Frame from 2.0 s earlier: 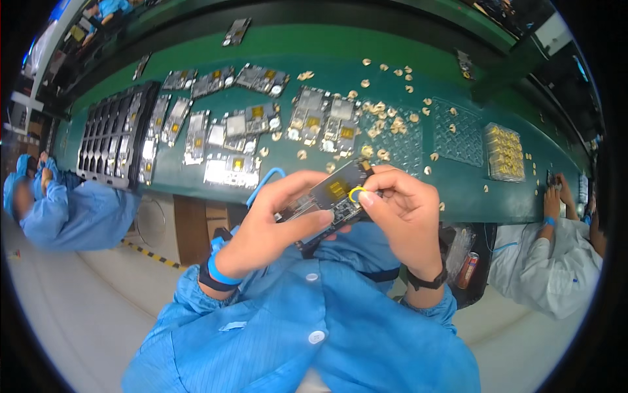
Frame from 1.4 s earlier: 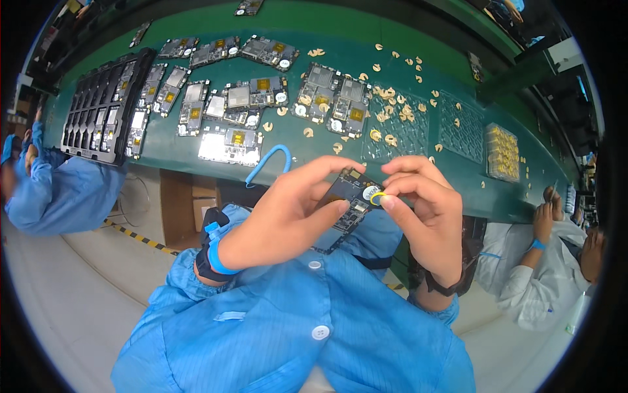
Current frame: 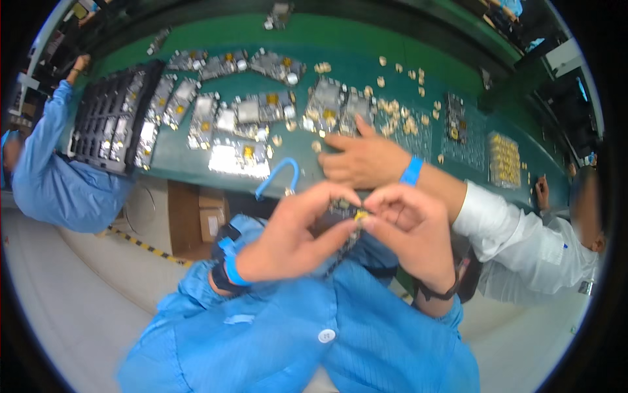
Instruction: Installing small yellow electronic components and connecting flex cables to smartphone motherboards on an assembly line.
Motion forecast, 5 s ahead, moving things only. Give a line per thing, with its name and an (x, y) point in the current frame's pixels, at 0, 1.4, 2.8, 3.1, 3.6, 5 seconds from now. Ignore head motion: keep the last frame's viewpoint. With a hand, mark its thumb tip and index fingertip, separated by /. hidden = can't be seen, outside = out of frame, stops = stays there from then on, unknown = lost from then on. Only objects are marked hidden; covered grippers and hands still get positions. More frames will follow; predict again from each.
black smartphone motherboard: (341, 218) (297, 14) (453, 60) stops
black smartphone motherboard: (359, 110) hidden (379, 176) (377, 177) (406, 171) (371, 176)
small yellow-rimmed round component: (361, 215) hidden (453, 56) stops
small yellow-rimmed round component: hidden hidden hidden (499, 181) (434, 189) (363, 188)
left hand: (349, 229)/(356, 201) (245, 132)/(250, 127) (370, 190)/(378, 186) (368, 190)/(375, 186) (405, 195)/(412, 183) (367, 199)/(373, 190)
right hand: (366, 224)/(367, 201) (286, 25)/(302, 10) (500, 179)/(502, 170) (499, 188)/(503, 179) (438, 195)/(442, 184) (375, 202)/(378, 195)

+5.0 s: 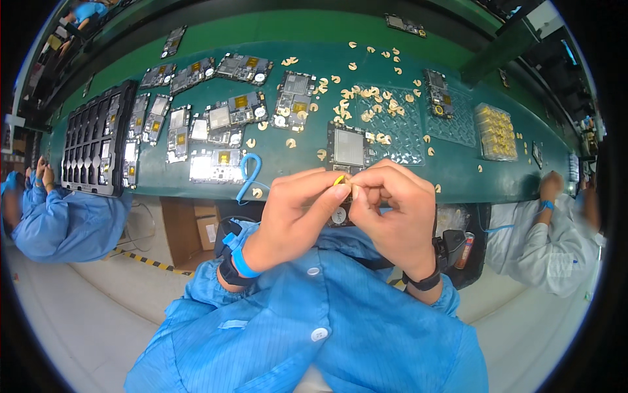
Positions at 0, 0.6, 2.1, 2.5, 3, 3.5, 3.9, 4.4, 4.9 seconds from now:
black smartphone motherboard: (348, 167) (337, 153) (340, 146) (338, 142) (336, 144) (336, 145) (328, 140) stops
small yellow-rimmed round component: (341, 181) (346, 184) (330, 198) (330, 195) (330, 195) (326, 195) (323, 195) stops
left hand: (346, 192)/(351, 181) (349, 197)/(341, 178) (311, 190)/(327, 142) (310, 197)/(327, 143) (322, 203)/(325, 145) (318, 200)/(322, 144) (314, 197)/(313, 136) (316, 203)/(308, 137) (316, 209)/(312, 145)
right hand: (355, 194)/(357, 186) (439, 173)/(439, 180) (341, 202)/(343, 195) (339, 198)/(345, 193) (339, 196)/(346, 197) (337, 201)/(344, 198) (335, 206)/(330, 186) (332, 207)/(331, 189) (337, 209)/(331, 191)

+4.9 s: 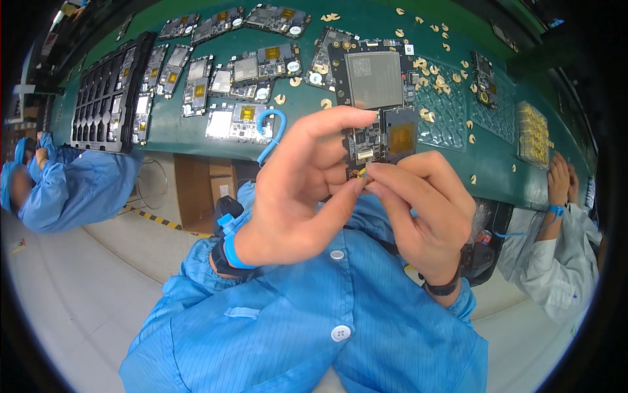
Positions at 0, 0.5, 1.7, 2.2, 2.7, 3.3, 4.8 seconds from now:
black smartphone motherboard: (378, 108) (381, 91) (483, 9) stops
small yellow-rimmed round component: (363, 173) (378, 144) (487, 18) stops
small yellow-rimmed round component: hidden hidden (528, 142) (534, 141) (418, 153) (402, 147) hidden
left hand: (357, 183)/(365, 106) (363, 149)/(365, 81) (384, 136)/(390, 122) (408, 160)/(413, 146) (411, 155)/(425, 132) (390, 150)/(407, 130) (409, 167)/(457, 141)
right hand: (378, 186)/(377, 164) (377, 144)/(388, 114) (531, 146)/(533, 140) (538, 138)/(532, 133) (430, 148)/(430, 138) (409, 162)/(414, 149) (431, 155)/(428, 153)

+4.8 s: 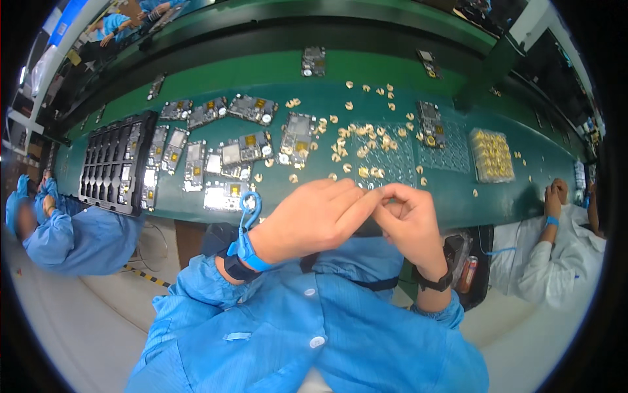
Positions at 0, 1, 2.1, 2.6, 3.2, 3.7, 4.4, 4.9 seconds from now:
black smartphone motherboard: (313, 61) (325, 60) (337, 175) (337, 168) (336, 165) (333, 162) (326, 167) (321, 163)
small yellow-rimmed round component: hidden (404, 172) (333, 224) (330, 222) (327, 220) (318, 219) (309, 213) (301, 212)
left hand: (351, 217)/(382, 189) (322, 68)/(309, 62) (306, 217)/(320, 185) (320, 235)/(318, 182) (316, 234)/(310, 181) (306, 229)/(303, 177) (301, 214)/(299, 172) (295, 216)/(290, 171)
right hand: (371, 204)/(370, 203) (408, 175)/(407, 174) (336, 222)/(336, 219) (332, 222)/(331, 219) (331, 226)/(326, 221) (327, 222)/(320, 215) (329, 222)/(316, 211) (319, 217)/(307, 206)

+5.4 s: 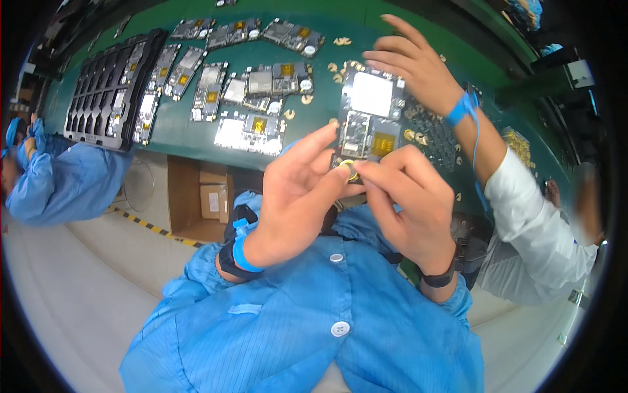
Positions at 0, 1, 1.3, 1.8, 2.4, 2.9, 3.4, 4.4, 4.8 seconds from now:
black smartphone motherboard: (370, 120) (460, 29) stops
black smartphone motherboard: hidden (209, 12) (229, 5) (236, 2) (277, 24) (372, 159) (363, 167) (369, 181) (373, 173)
small yellow-rimmed round component: (348, 171) (451, 31) stops
small yellow-rimmed round component: hidden hidden hidden (505, 148) (493, 141) (385, 187) (381, 193) (367, 190) (378, 190)
left hand: (338, 169)/(335, 117) (191, 8)/(173, 10) (216, 5)/outside (234, 1)/(226, 5) (263, 35)/(278, 17) (377, 190)/(386, 172) (358, 195)/(374, 184) (359, 203)/(376, 183) (371, 201)/(384, 176)
right hand: (365, 182)/(359, 165) (446, 40)/(447, 40) (506, 148)/(509, 148) (507, 154)/(508, 145) (498, 148)/(499, 135) (395, 194)/(401, 178) (391, 203)/(401, 190) (391, 199)/(399, 192) (422, 201)/(427, 192)

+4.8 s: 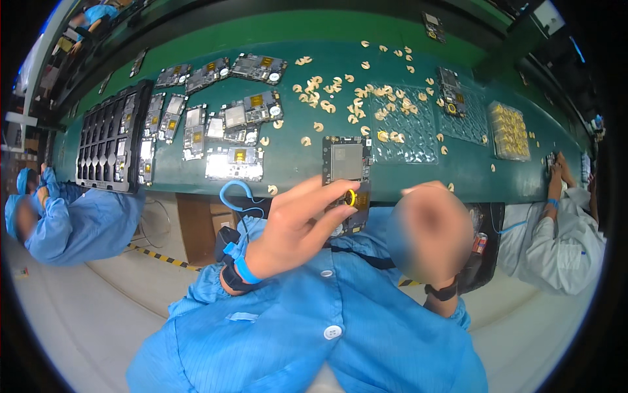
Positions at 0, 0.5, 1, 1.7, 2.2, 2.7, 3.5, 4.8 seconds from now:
black smartphone motherboard: (346, 182) (348, 173) (349, 165) (345, 166) (365, 180) (364, 178) (321, 150) (321, 164)
small yellow-rimmed round component: (350, 197) (359, 204) (359, 183) (382, 195) (348, 222) (346, 213) (364, 188) (361, 195)
right hand: (403, 203)/(407, 192) (372, 210)/(374, 199) (439, 178)/(437, 176) (390, 194)/(386, 193) (361, 220)/(362, 215) (359, 212)/(363, 209) (365, 198)/(368, 192) (364, 206)/(378, 187)

